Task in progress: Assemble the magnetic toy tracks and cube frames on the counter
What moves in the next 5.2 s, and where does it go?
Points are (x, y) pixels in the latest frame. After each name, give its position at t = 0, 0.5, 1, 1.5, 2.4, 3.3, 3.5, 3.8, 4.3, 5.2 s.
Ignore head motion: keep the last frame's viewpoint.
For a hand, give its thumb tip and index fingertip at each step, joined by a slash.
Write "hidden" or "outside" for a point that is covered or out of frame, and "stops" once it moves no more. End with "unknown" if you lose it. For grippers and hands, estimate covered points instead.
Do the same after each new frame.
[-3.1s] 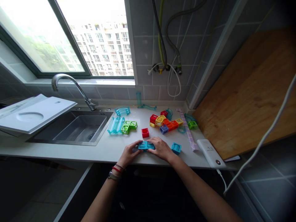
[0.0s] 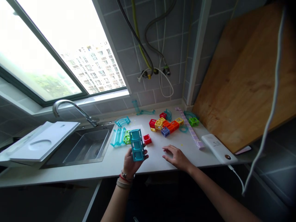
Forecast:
blue double cube frame: (138, 150) (139, 160) (137, 156) (141, 154) stops
blue cube frame: (136, 136) (149, 166) (150, 153) stops
red cube frame: (147, 139) (147, 139) (147, 139) (147, 139) (146, 139) (141, 124) (138, 123) (141, 124) (144, 125) (144, 130)
red cube frame: (153, 123) (153, 123) (153, 123) (153, 123) (153, 123) (153, 125) (153, 123) (153, 124) (152, 125) (150, 129)
left hand: (133, 145)/(143, 143) (138, 165)/(139, 148) (140, 161)/(141, 151) (142, 158)/(145, 152) (148, 142)/(148, 135) (141, 125)/(140, 121) (134, 122)/(139, 120) (141, 125)/(141, 121) (145, 129)/(143, 121) (148, 132)/(149, 127)
right hand: (164, 156)/(162, 149) (164, 156)/(162, 152) (164, 156)/(161, 153) (164, 156)/(162, 153) (160, 138)/(157, 137) (156, 128)/(154, 121) (156, 127)/(155, 119) (156, 128)/(155, 121) (156, 129)/(153, 122) (154, 132)/(152, 123)

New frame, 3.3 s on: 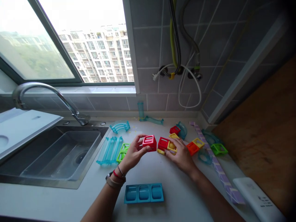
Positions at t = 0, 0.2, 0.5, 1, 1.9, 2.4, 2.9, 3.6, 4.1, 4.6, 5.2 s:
red cube frame: (149, 143) (143, 140) (148, 142) (153, 144) (151, 152) (146, 148) (144, 148) (139, 145) (138, 143) (140, 143) (139, 145)
red cube frame: (163, 144) (165, 141) (164, 144) (163, 146) (160, 151) (156, 147) (152, 143) (143, 135) (141, 134) (144, 135) (145, 136)
yellow cube frame pair: (172, 146) (173, 146) (174, 147) (174, 148) (170, 151) (167, 152) (164, 154) (169, 158) (154, 148) (153, 144) (153, 141)
left hand: (149, 145)/(147, 137) (139, 138)/(145, 134) (149, 145)/(148, 136) (153, 151)/(151, 137) (158, 157)/(159, 149) (152, 153)/(150, 142) (148, 146)/(145, 137) (136, 138)/(139, 131) (133, 136)/(140, 133) (137, 138)/(142, 134) (139, 138)/(144, 136)
right hand: (167, 149)/(166, 138) (168, 148)/(169, 137) (168, 151)/(168, 139) (168, 153)/(165, 141) (164, 156)/(162, 142) (164, 158)/(161, 146) (161, 161)/(162, 141) (165, 159)/(162, 148) (154, 143)/(154, 139) (151, 141)/(155, 135) (173, 129)/(179, 129)

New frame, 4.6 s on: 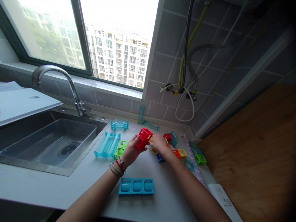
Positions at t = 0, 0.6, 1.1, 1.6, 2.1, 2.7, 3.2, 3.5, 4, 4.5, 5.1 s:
red cube frame: (141, 141) (141, 143) (143, 144) (143, 145) (144, 147) (147, 149) (147, 151) (147, 151) (147, 152) stops
red cube frame: (146, 135) (147, 136) (150, 139) (151, 140) (153, 143) (155, 148) (156, 149) (156, 150) (157, 151) (160, 153) (159, 152)
red cube frame: (167, 138) (167, 136) (166, 136) (167, 128) (170, 147) (167, 147) (165, 148) (165, 149) (166, 149) (170, 153) (169, 152)
left hand: (140, 136)/(143, 134) (142, 136)/(145, 136) (144, 139)/(147, 137) (145, 140)/(148, 137) (148, 144)/(150, 139) (153, 150)/(154, 146) (153, 150)/(155, 147) (154, 151)/(156, 147) (154, 150)/(156, 148) (155, 151)/(156, 149) (156, 153)/(154, 148)
right hand: (148, 143)/(151, 139) (167, 137)/(172, 138) (164, 137)/(168, 136) (166, 129)/(168, 127) (175, 149)/(173, 144) (170, 152)/(171, 146) (167, 153)/(168, 147) (167, 153)/(168, 147) (167, 154)/(167, 147) (164, 157)/(167, 148) (164, 157)/(166, 148)

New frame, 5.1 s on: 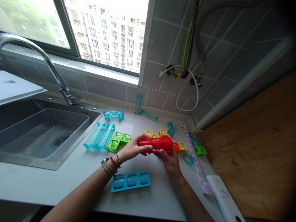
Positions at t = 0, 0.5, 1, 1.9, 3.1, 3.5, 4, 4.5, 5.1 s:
red cube frame: (145, 145) (145, 143) (144, 143) (144, 144) (173, 128) (166, 116) (157, 114) (142, 188) (170, 198)
red cube frame: (156, 145) (157, 145) (156, 146) (156, 147) (178, 131) (176, 118) (166, 115) (159, 184) (181, 199)
red cube frame: (167, 145) (168, 147) (168, 150) (167, 149) (183, 135) (187, 121) (174, 116) (175, 181) (192, 203)
left hand: (152, 146)/(150, 140) (153, 151)/(150, 139) (153, 152)/(150, 143) (153, 145)/(151, 141) (143, 133)/(152, 138) (147, 135)/(153, 143) (152, 144)/(150, 134) (150, 200)/(155, 182) (177, 212)/(179, 192)
right hand: (161, 150)/(164, 140) (159, 153)/(168, 138) (158, 155)/(168, 143) (161, 148)/(166, 139) (185, 137)/(178, 134) (183, 120)/(184, 117) (172, 112)/(172, 113) (171, 176)/(166, 168) (183, 208)/(179, 189)

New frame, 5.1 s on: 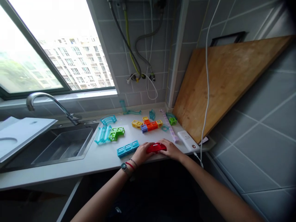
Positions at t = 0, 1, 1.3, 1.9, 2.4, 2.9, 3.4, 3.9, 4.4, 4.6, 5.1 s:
red cube frame: (150, 149) (147, 152) (147, 152) (147, 142) (144, 109) (140, 107) (143, 109) stops
red cube frame: (157, 147) (154, 150) (154, 150) (153, 141) (149, 109) (144, 106) (147, 109) stops
red cube frame: (163, 147) (161, 148) (160, 145) (158, 140) (153, 109) (148, 106) (150, 110) (152, 109) (152, 110) (150, 110) (152, 108)
translucent blue wavy track: (123, 107) (123, 107) (123, 107) (123, 107) (123, 107) (123, 107) (123, 107) (123, 107) (123, 107) (123, 107) (119, 115)
right hand: (159, 151)/(156, 143) (159, 156)/(156, 149) (154, 153)/(149, 142) (156, 142)/(154, 138) (150, 111)/(150, 108) (146, 108)/(145, 105) (146, 108)/(147, 107) (148, 109)/(149, 108) (147, 109)/(148, 107) (145, 109)/(144, 106) (123, 118)/(122, 113)

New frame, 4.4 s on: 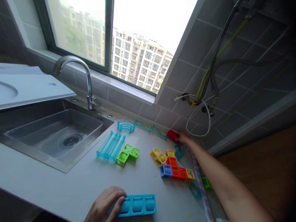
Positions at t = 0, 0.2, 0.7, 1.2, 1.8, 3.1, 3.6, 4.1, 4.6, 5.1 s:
translucent blue wavy track: (143, 126) (143, 126) (140, 125) (139, 125) (153, 134) (95, 195) hidden hidden hidden hidden
translucent blue wavy track: (159, 131) (159, 131) hidden hidden hidden (160, 132) (151, 177) outside outside outside
left hand: (123, 201)/(127, 201) (123, 200)/(127, 201) (121, 200)/(126, 202) (121, 200)/(125, 204) (118, 195)/(121, 193) (103, 186)/(111, 186) outside/(114, 191) outside outside outside
right hand: (175, 136)/(176, 135) (172, 136)/(173, 131) (143, 131)/(143, 124) (145, 128)/(146, 127) (157, 135)/(156, 134) (163, 140)/(164, 139) (150, 221)/(146, 199) unknown

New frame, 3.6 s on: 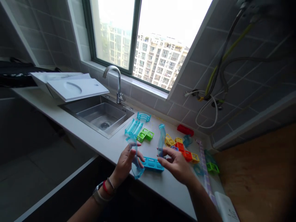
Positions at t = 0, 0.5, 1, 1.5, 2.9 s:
translucent blue wavy track: (136, 160) hidden hidden hidden outside
translucent blue wavy track: (161, 141) (170, 179) (170, 178) (174, 177) (162, 174)
left hand: (135, 149)/(139, 144) (166, 193)/(161, 175) (166, 190)/(162, 176) (159, 185)/(157, 177) (155, 174)/(153, 167)
right hand: (160, 158)/(158, 152) (162, 220)/(159, 206) (160, 215)/(157, 199) (170, 193)/(169, 192) (168, 193)/(166, 182)

